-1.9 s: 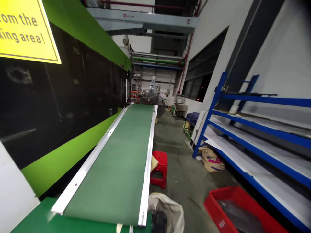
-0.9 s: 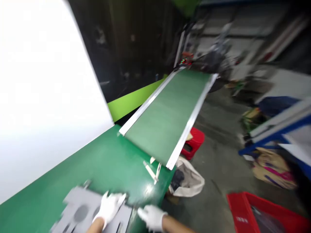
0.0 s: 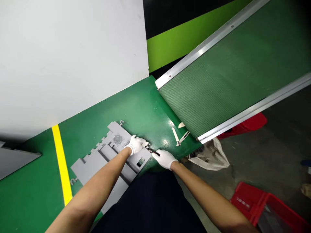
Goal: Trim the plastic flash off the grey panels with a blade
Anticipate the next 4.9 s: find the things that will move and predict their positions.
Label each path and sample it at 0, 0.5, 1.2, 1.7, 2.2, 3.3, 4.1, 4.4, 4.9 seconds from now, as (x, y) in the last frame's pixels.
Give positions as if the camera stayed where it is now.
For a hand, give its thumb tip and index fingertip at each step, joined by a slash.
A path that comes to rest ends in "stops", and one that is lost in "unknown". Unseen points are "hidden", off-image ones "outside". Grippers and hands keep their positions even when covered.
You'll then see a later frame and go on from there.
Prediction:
grey plastic panel: (111, 168) (112, 168) (110, 166) (110, 165) (109, 166) (112, 169) (112, 165) (112, 163) (108, 161)
black-handled cutting pliers: (153, 151) (152, 150) (152, 150) (152, 150) (151, 150) hidden (124, 128) (124, 127) (125, 131)
left hand: (148, 142)/(144, 148) (149, 142)/(147, 146) (155, 144)/(148, 146) (153, 145)/(150, 147) (153, 137)/(147, 139) (106, 134)/(107, 129) (126, 120)/(123, 124) (128, 124)/(121, 125) (124, 123)/(120, 127)

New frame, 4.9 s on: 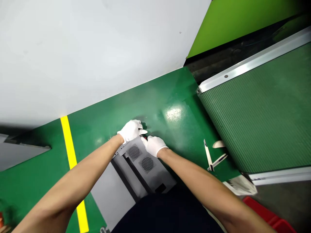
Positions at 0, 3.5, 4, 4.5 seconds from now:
grey plastic panel: (129, 183) (138, 177) (139, 175) (142, 181)
left hand: (148, 130)/(141, 134) (109, 171)/(107, 177) (112, 168)/(106, 174) (196, 179)/(187, 175)
right hand: (143, 139)/(148, 142) (191, 186)/(192, 191) (187, 183)/(188, 185) unknown

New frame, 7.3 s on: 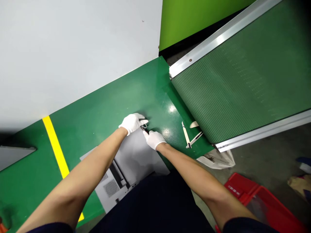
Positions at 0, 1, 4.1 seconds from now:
grey plastic panel: (125, 165) (127, 164) outside
black-handled cutting pliers: (146, 130) (148, 132) (154, 149)
cream-handled trimming knife: (186, 135) (186, 135) outside
left hand: (145, 122)/(143, 121) (150, 129)/(146, 127) (11, 142)/(26, 154)
right hand: (145, 134)/(148, 135) (145, 134)/(148, 136) outside

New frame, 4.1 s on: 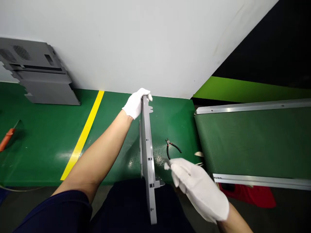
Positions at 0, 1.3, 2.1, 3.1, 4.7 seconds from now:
grey plastic panel: (147, 159) (147, 155) (146, 157) (133, 159) hidden
cream-handled trimming knife: (170, 164) (145, 178) (147, 173) (141, 115) (138, 106)
left hand: (149, 92)/(147, 99) (148, 96)/(143, 101) (148, 96)/(144, 100) (139, 95)/(132, 100) unknown
right hand: (174, 166)/(174, 177) (153, 183)/(167, 191) (152, 178)/(160, 188) (145, 116)/(150, 124) (143, 107)/(149, 115)

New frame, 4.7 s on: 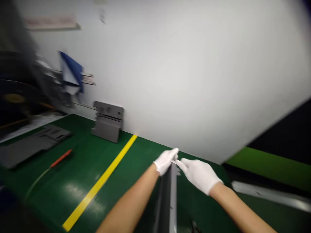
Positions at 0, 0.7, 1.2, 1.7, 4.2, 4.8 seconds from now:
grey plastic panel: hidden (170, 210) (170, 214) (169, 211) (175, 222) (177, 224)
cream-handled trimming knife: (178, 163) (179, 160) (179, 163) (186, 159) (198, 224) outside
right hand: (181, 165)/(185, 175) (181, 161)/(183, 165) (181, 164)/(190, 172) (188, 159)/(190, 173) (176, 213)/outside outside

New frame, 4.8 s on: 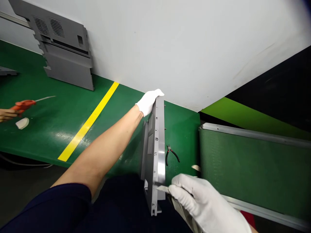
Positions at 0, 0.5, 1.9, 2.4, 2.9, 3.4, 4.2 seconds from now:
cream-handled trimming knife: (168, 190) (157, 177) (160, 187) (163, 168) (179, 130) (160, 98) (160, 101)
left hand: (165, 94)/(159, 97) (165, 93)/(160, 96) (163, 93)/(158, 96) (163, 92)/(159, 96) (164, 91)/(159, 94) (160, 84)/(154, 95) (162, 86)/(157, 96)
right hand: (172, 189)/(176, 203) (159, 179)/(172, 194) (163, 190)/(174, 200) (154, 172)/(166, 185) (180, 133)/(177, 143) (161, 96)/(168, 108) (161, 101)/(172, 109)

